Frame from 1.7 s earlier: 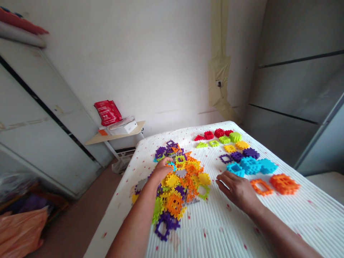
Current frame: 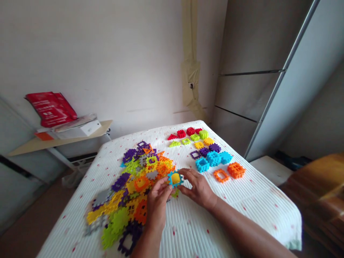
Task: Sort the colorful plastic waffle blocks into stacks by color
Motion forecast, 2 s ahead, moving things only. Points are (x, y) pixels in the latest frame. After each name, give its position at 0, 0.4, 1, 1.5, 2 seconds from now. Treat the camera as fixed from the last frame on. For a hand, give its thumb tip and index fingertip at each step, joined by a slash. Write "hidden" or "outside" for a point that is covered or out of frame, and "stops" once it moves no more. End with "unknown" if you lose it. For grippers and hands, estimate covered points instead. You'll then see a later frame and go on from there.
light blue square frame block: (175, 179) (175, 179) (174, 179) (199, 158) (201, 162)
right hand: (179, 187)/(177, 174) (180, 187)/(177, 175) (181, 185)/(177, 180) (204, 163)/(203, 162) (209, 164)/(206, 164)

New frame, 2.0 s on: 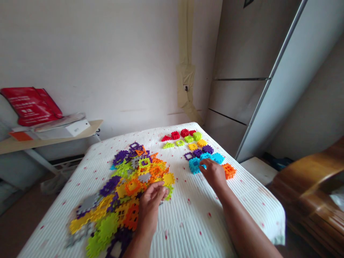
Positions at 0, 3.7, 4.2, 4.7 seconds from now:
left hand: (165, 186)/(163, 185) (118, 220)/(132, 203) (111, 168)/(106, 167) unknown
right hand: (202, 166)/(199, 165) (193, 168)/(192, 168) (192, 170)/(191, 169) (191, 171)/(189, 171)

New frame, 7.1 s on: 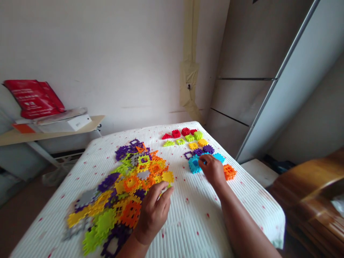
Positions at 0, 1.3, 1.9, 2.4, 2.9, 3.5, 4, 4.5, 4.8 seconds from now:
purple waffle block: hidden hidden hidden hidden hidden hidden (115, 194) (109, 210) (109, 210)
orange square waffle block: (131, 213) (131, 213) (131, 213) (131, 213) (131, 213) (126, 207) (107, 202) (81, 243) (81, 243)
left hand: (166, 194)/(174, 189) (107, 192)/(111, 190) (115, 197)/(126, 185) (126, 195)/(140, 188) (95, 192)/(105, 187) (91, 194)/(90, 192) (94, 197)/(95, 189) (95, 193)/(97, 187) (99, 197)/(100, 187)
right hand: (201, 161)/(198, 162) (187, 167)/(186, 167) (181, 174)/(180, 174) (176, 180)/(177, 182) (164, 202)/(162, 194) (142, 203)/(141, 182) (121, 188)/(124, 174) (135, 163)/(135, 161) (149, 162)/(150, 154)

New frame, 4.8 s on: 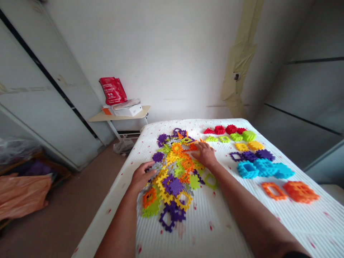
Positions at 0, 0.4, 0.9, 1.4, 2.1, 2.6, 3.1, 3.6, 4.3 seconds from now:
purple window grid block: (178, 212) (178, 212) (178, 212) (178, 212) (178, 212) (176, 209) (182, 200) stops
yellow square frame block: (183, 200) (183, 200) (183, 200) (183, 200) hidden hidden hidden (203, 198) (200, 191)
left hand: (156, 171)/(155, 163) (153, 170)/(155, 165) (153, 170)/(154, 167) (151, 167)/(152, 166) (155, 175)/(157, 170) (151, 168)/(151, 166) (140, 181)/(141, 180) (179, 229)/(181, 222) (176, 211)/(179, 204)
right hand: (193, 153)/(194, 145) (173, 152)/(175, 146) (161, 169)/(160, 156) (180, 175)/(179, 170) (191, 198)/(185, 184) (182, 227)/(172, 201) (205, 205)/(200, 196) (208, 210)/(203, 194) (198, 188)/(199, 176)

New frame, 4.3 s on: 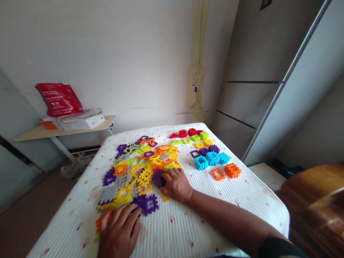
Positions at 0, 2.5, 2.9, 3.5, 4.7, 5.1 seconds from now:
purple waffle block: (159, 178) (159, 178) (159, 178) (162, 173) (164, 172) (165, 171)
right hand: (161, 190)/(162, 178) (213, 148)/(217, 147) (214, 140)/(215, 140) (177, 174)/(178, 175) (161, 182)/(165, 171) (165, 177)/(165, 165)

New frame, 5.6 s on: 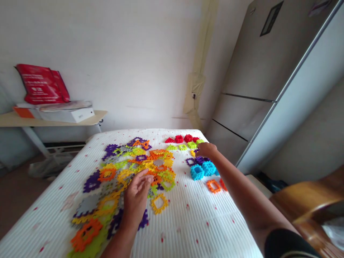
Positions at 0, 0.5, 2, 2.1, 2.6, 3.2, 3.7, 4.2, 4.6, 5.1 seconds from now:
purple window grid block: (142, 219) (142, 219) (139, 218) (142, 220) (142, 193) (156, 186) (157, 189) (160, 196) (161, 201) (165, 199)
left hand: (151, 177)/(147, 171) (149, 178)/(146, 173) (144, 217)/(145, 212) (143, 231)/(149, 215) (144, 196)/(141, 178) (150, 185)/(157, 183) (152, 189)/(157, 184) (154, 191)/(160, 190) (155, 194)/(153, 187) (155, 195)/(151, 184)
right hand: (196, 156)/(198, 149) (196, 160)/(199, 152) (183, 158)/(182, 158) (182, 162)/(181, 163) (166, 189)/(164, 190) (159, 198)/(159, 181) (152, 206)/(156, 179) (158, 198)/(156, 194) (153, 215)/(153, 201) (158, 216)/(153, 196)

